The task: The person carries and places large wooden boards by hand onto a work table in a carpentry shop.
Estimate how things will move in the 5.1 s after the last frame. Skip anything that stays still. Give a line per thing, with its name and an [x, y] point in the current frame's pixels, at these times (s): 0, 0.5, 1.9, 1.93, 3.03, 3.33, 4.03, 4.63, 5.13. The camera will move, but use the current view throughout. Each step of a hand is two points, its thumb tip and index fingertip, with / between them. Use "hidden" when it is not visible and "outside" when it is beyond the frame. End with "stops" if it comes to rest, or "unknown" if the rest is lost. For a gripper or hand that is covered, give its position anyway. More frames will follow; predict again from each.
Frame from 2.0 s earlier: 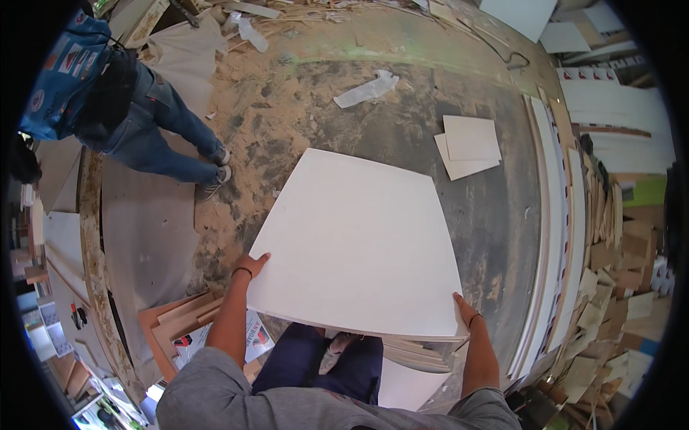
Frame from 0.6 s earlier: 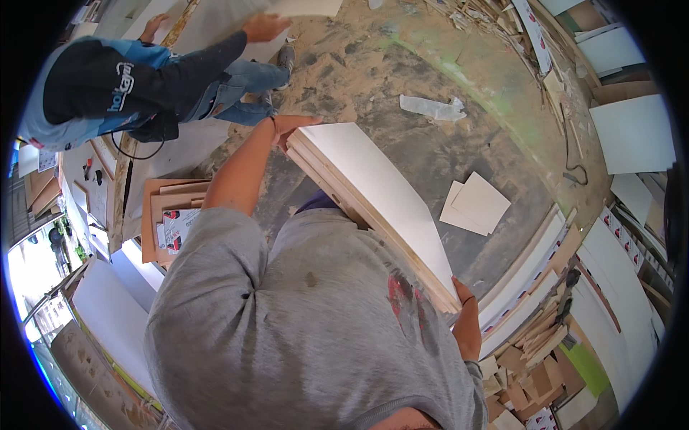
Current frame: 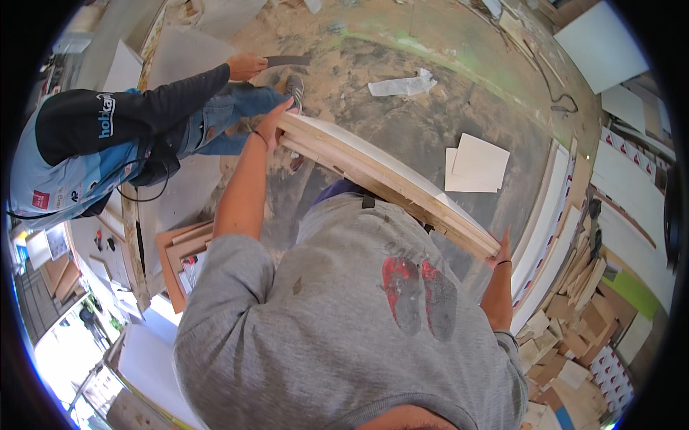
stack of white laminated boards: [388, 177] [389, 179] [387, 186] [387, 186] [380, 187] [377, 192] [371, 195] [370, 199] [359, 232]
left hand: [290, 100]/[299, 113] [261, 113]/[279, 120] [268, 143]/[271, 144] [267, 144]/[270, 144] [284, 144]/[281, 154] [287, 149]/[279, 159] [300, 158]/[290, 171] [291, 218]/[287, 223] [319, 292]/[318, 295]
right hand: [509, 231]/[483, 234] [509, 237]/[484, 234] [494, 255]/[483, 245] [494, 255]/[483, 245] [464, 236]/[459, 249] [455, 241]/[447, 257] [447, 236]/[442, 246] [463, 179]/[467, 164] [408, 142]/[415, 134]

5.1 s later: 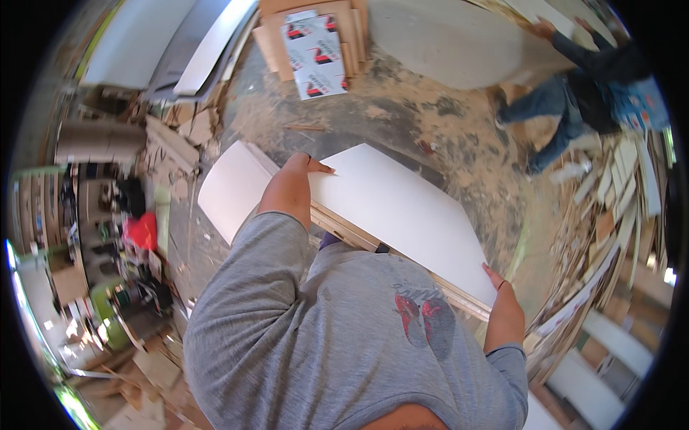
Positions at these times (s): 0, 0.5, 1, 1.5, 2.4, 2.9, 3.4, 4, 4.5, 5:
stack of white laminated boards: [401, 220] [347, 185] [313, 134] [277, 119] [220, 116] [214, 99] [209, 74] [214, 53] [224, 20] outside
left hand: [332, 177]/[316, 173] [269, 171]/[257, 173] [237, 142]/[236, 147] [212, 127]/[208, 140] [175, 172]/[183, 186] [181, 163]/[190, 177] [180, 139]/[189, 151] [183, 111]/[189, 124] [194, 69]/[203, 80] [202, 45]/[209, 55]
right hand: [481, 262]/[479, 267] [445, 200]/[451, 205] [411, 137]/[419, 145] [375, 92]/[389, 98] [263, 61]/[281, 64] [239, 44]/[256, 44] [226, 25]/[241, 23] [233, 9]/[248, 8] outside outside

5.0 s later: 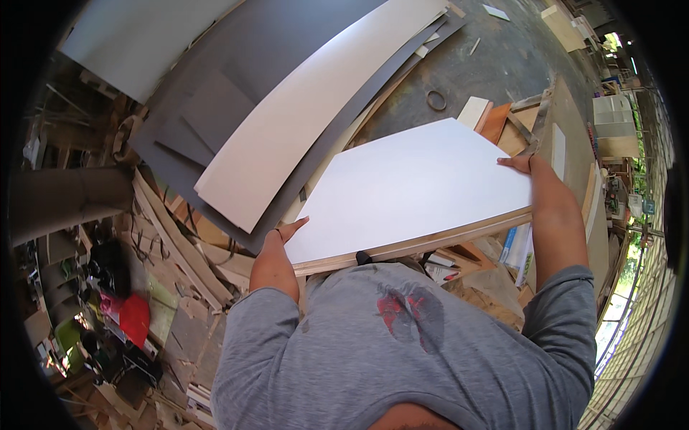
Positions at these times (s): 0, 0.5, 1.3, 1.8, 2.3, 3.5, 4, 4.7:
stack of white laminated boards: [409, 193] [423, 152] [483, 101] [507, 66] [515, 57] [538, 66] [552, 73] [567, 73]
left hand: [308, 218]/[308, 228] [320, 156]/[309, 160] [410, 78]/[393, 88] [452, 46]/[434, 56] [463, 38]/[448, 45] [514, 31]/[502, 26] [537, 45]/[530, 41] [564, 53]/[558, 49]
right hand: [498, 162]/[507, 171] [508, 150]/[513, 164] [536, 113]/[544, 127] [545, 77]/[552, 90] [549, 63]/[554, 75] [564, 99]/[560, 112] [570, 104]/[566, 114] unknown

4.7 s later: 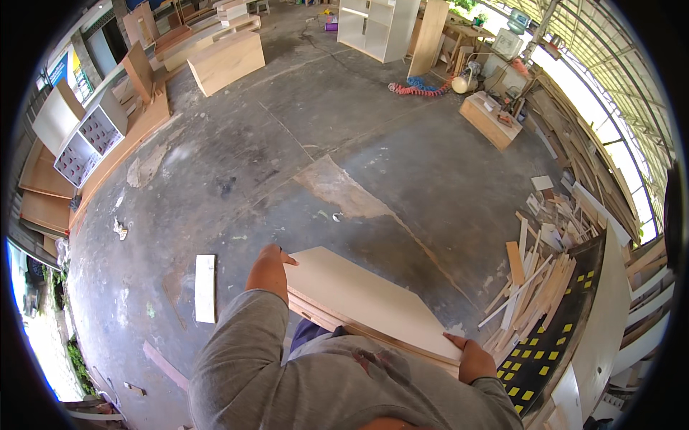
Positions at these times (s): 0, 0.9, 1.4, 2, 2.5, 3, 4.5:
stack of white laminated boards: [366, 303] [320, 144] [312, 95] [310, 65] [308, 43] [310, 31] [326, 22]
left hand: [296, 265]/[277, 259] [268, 122]/[256, 126] [267, 84]/[258, 90] [278, 53]/[270, 56] [281, 37]/[274, 41] [288, 26]/[282, 30] [313, 16]/[307, 19]

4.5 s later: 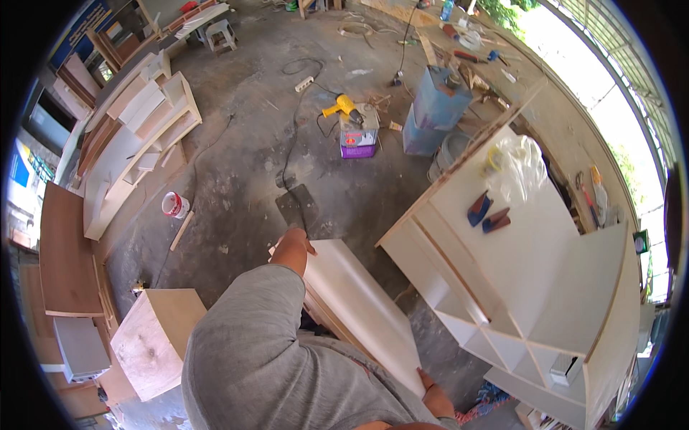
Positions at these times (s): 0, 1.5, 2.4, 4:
stack of white laminated boards: [361, 309] [380, 290] [413, 262] [406, 257]
large pale plywood boards: hidden hidden [397, 271] [356, 275]
left hand: [315, 254]/[297, 246] [351, 215]/[338, 207] [386, 189]/[370, 175] [247, 317]/[248, 323]
right hand: [416, 367]/[415, 374] [434, 326]/[432, 336] [446, 279]/[456, 286] [373, 316]/[387, 295]

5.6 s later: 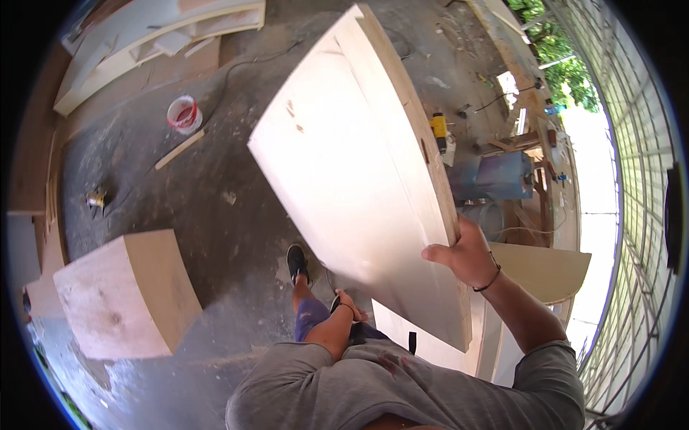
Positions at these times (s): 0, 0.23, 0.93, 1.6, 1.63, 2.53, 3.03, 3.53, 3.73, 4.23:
large pale plywood boards: [361, 177] [390, 138] [424, 60] outside outside outside outside outside outside outside
left hand: [336, 286]/[359, 307] [322, 261]/[350, 250] [307, 140]/[331, 143] [342, 23]/[357, 36] [344, 21]/[360, 33] outside outside outside outside outside
right hand: [427, 252]/[430, 226] [487, 258]/[489, 218] [516, 113]/[513, 99] [485, 3]/[489, 7] [483, 1]/[487, 6] outside outside/[490, 3] [500, 16]/[500, 20] [496, 15]/[495, 19] [496, 26]/[493, 30]

